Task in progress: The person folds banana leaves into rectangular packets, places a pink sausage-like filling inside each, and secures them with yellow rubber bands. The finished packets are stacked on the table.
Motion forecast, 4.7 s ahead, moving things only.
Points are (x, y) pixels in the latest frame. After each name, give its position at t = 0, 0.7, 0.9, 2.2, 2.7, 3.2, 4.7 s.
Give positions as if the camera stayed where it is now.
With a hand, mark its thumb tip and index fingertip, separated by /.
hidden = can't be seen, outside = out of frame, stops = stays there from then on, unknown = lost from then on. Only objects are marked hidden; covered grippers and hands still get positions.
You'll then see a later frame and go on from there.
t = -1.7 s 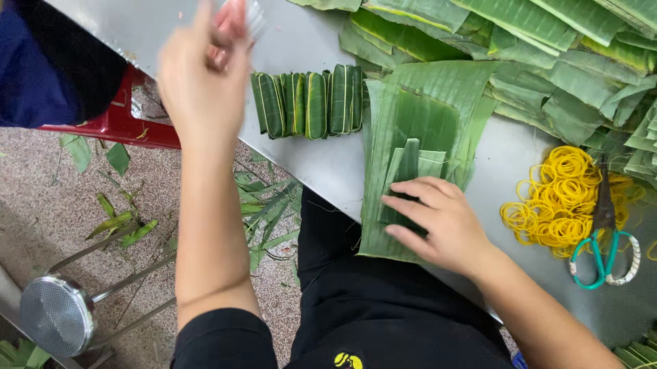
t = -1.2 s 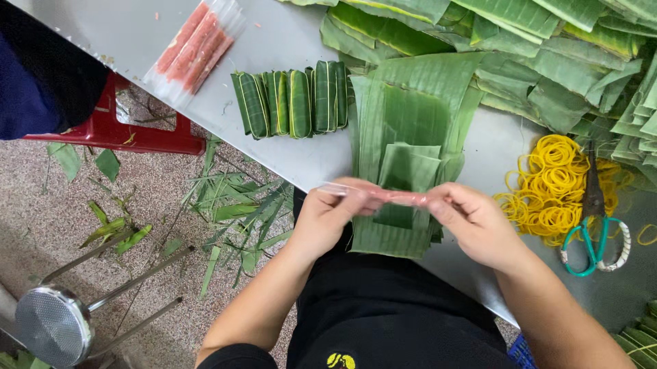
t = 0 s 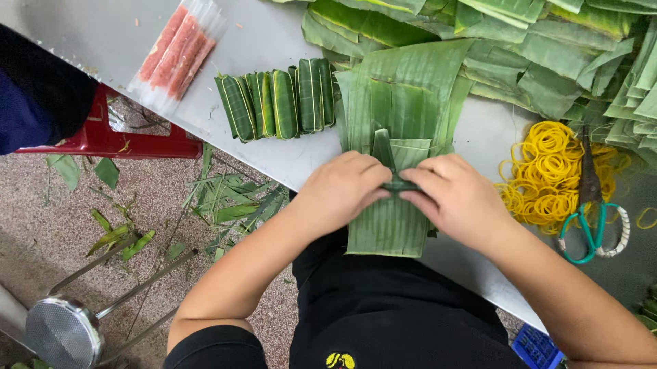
banana leaf wrapper packet: (398, 154) (385, 179) (390, 180) (398, 138) (398, 110) (401, 111) (397, 236)
small banana leaf lining pieces: (398, 169) (381, 191) (389, 181) hidden hidden hidden hidden
left hand: (384, 199)/(385, 179) (373, 250)/(382, 233) (380, 214)/(384, 201) (385, 155)/(382, 136) (380, 120)/(379, 105) (401, 130)/(396, 87) (395, 245)/(411, 187)
right hand: (407, 197)/(407, 175) (402, 225)/(395, 197) (403, 229)/(399, 197) (403, 154)/(407, 137) (409, 126)/(405, 106) (423, 131)/(422, 97) (399, 255)/(392, 215)

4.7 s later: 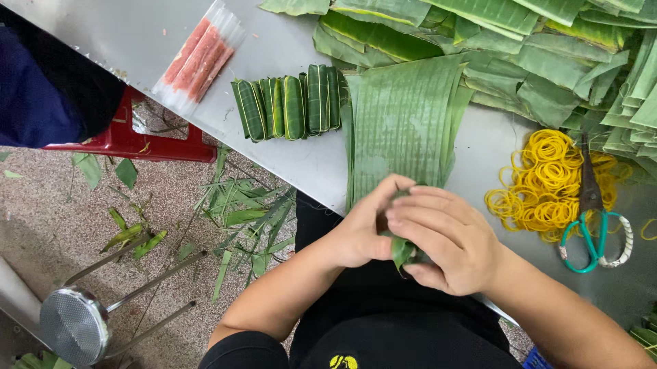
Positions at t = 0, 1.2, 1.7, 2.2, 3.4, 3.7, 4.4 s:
banana leaf wrapper packet: (401, 238) (433, 258) (425, 229) (404, 251) (393, 222) (401, 193) (348, 203)
yellow rubber band: hidden hidden hidden (445, 196) (423, 202) (389, 198) (351, 182)
left hand: (399, 247)/(416, 192) (418, 292)/(432, 211) (420, 273)/(415, 183) (399, 292)/(411, 192) (413, 255)/(371, 196) (410, 239)/(383, 154) (361, 231)/(344, 150)
right hand: (403, 257)/(397, 217) (439, 225)/(432, 217) (505, 178)/(509, 174) (449, 193)/(440, 196) (411, 223)/(399, 176) (411, 237)/(400, 195) (365, 185)/(364, 171)

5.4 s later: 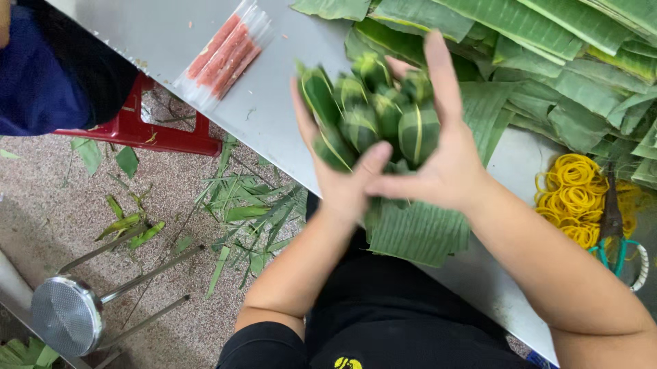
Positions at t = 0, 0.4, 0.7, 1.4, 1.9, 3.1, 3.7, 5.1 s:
bunch of banana leaf packets: (370, 113) (476, 104) (566, 82) (403, 211) (387, 198) (349, 278) (368, 165) (367, 224)
left hand: (382, 155)/(301, 88) (484, 122)/(451, 71) (596, 93)/(564, 31) (397, 226)/(377, 185) (379, 209)/(370, 168) (331, 268)/(359, 255) (360, 169)/(361, 130) (363, 232)/(358, 186)
right hand: (376, 192)/(443, 54) (470, 143)/(545, 72) (548, 123)/(593, 63) (403, 250)/(434, 175) (396, 235)/(416, 161) (356, 337)/(366, 237) (374, 207)/(399, 121) (378, 273)/(383, 189)

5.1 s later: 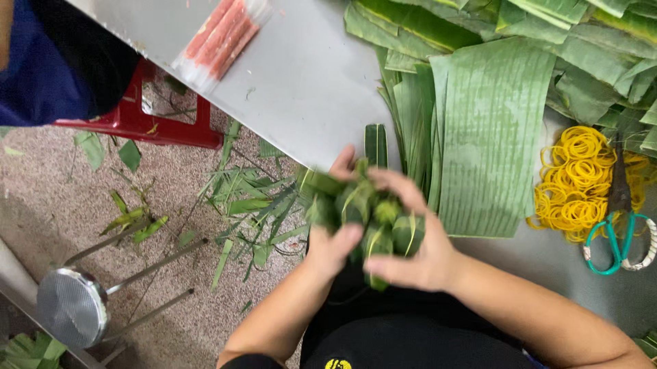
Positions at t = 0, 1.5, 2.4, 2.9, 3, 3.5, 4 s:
bunch of banana leaf packets: (361, 215) (487, 193) (327, 245) (339, 228) (341, 226) (342, 223) (337, 222)
left hand: (357, 224)/(353, 176) (471, 281)/(473, 129) (312, 231)/(301, 206) (372, 248)/(303, 204) (374, 248)/(304, 203) (372, 245)/(307, 196) (369, 236)/(312, 187)
right hand: (372, 265)/(377, 179) (468, 266)/(574, 127) (356, 246)/(301, 185) (558, 167)/(578, 160) (574, 169)/(591, 168) (581, 169)/(589, 167) (311, 197)/(307, 183)

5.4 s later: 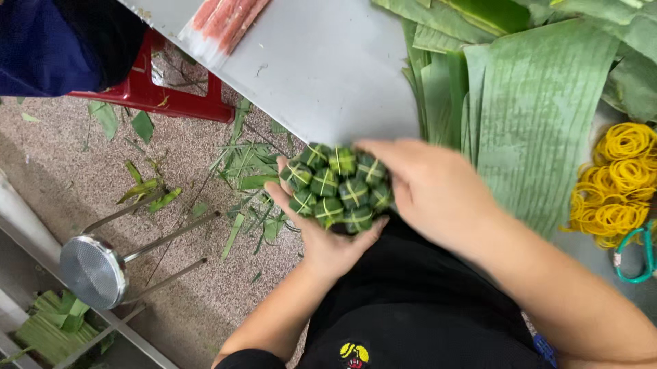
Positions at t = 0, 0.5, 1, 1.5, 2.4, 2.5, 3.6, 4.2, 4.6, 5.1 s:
bunch of banana leaf packets: (337, 187) (363, 145) (359, 155) (450, 189) hidden hidden hidden hidden hidden hidden
stack of cut banana leaf sheets: (524, 125) (524, 125) (524, 125) (524, 125) (524, 125) (524, 125) (481, 147) (494, 235) stops
large banana leaf: hidden hidden hidden hidden hidden hidden hidden (482, 10) (527, 55) (275, 70)
left hand: (379, 220)/(270, 183) (379, 183)/(341, 113) (367, 185)/(347, 117) (421, 230)/(406, 126) (402, 163)/(388, 119) (407, 161)/(390, 116) (411, 190)/(413, 148) (383, 99)/(390, 67) (373, 99)/(383, 83) (264, 71)/(281, 57)
right hand: (396, 169)/(366, 145) (417, 160)/(404, 134) (372, 184)/(369, 115) (459, 232)/(469, 161) outside (652, 178)/outside unknown

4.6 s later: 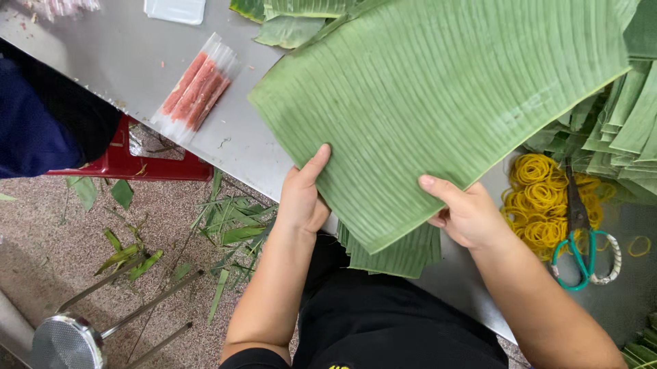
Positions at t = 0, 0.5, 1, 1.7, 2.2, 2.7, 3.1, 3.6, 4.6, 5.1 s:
large banana leaf: (431, 108) (238, 136) (394, 131) (374, 130) (341, 147) (314, 130) (191, 164) (327, 152) (280, 144) (172, 261)
narrow banana leaf strip: hidden hidden hidden hidden (428, 150) (436, 165) (585, 138) (119, 285) hidden hidden
teal-handled scissors: (579, 225) (579, 225) (579, 225) (579, 225) (579, 225) (579, 225) (579, 225) (579, 225) (526, 283) (306, 257)
left hand: (323, 149)/(331, 136) (231, 136)/(245, 123) (338, 166)/(337, 147) (304, 173)/(314, 156) (322, 173)/(333, 158) (305, 174)/(304, 157) (197, 163)/(209, 153) (310, 161)/(319, 149) (276, 172)/(269, 151) (227, 256)/(216, 240)
right hand: (430, 180)/(420, 171) (565, 199)/(547, 206) (417, 192)/(405, 177) (390, 231)/(382, 234) (448, 202)/(429, 225) (421, 235)/(421, 213) (543, 174)/(519, 190) (336, 330)/(332, 289) (496, 314)/(491, 254) (310, 281)/(310, 268)

